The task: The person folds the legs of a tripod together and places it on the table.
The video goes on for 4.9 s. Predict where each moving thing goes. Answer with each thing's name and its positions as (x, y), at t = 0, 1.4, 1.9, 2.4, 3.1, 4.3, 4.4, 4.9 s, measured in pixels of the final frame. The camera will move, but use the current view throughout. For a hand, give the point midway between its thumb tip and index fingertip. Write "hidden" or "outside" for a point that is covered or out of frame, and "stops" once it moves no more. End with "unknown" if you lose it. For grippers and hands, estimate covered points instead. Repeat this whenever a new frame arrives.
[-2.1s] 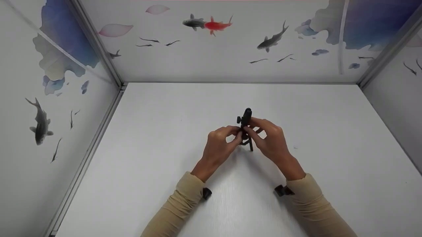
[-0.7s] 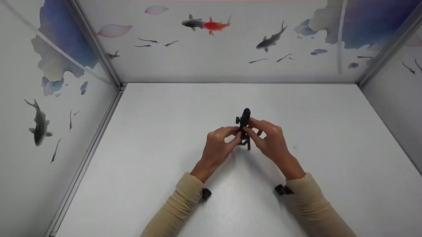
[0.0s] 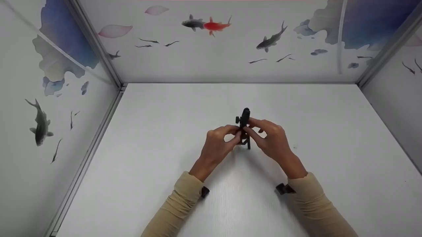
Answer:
left hand: (243, 131) (240, 143) stops
right hand: (249, 125) (247, 143) (245, 143) (245, 144) (250, 146) stops

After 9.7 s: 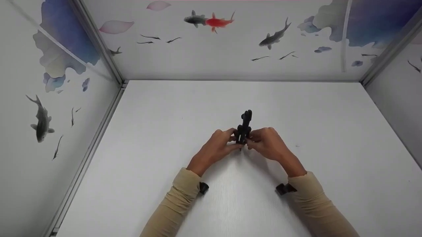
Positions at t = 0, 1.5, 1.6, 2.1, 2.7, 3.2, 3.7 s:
black mini tripod: (245, 129) (244, 131) (244, 131) (241, 131) (237, 127) (236, 134) (236, 140)
left hand: (246, 140) (248, 120) (248, 121) (243, 118) (228, 116) (220, 128) (219, 139)
right hand: (247, 141) (247, 144) (247, 145) (248, 145) (256, 138) stops

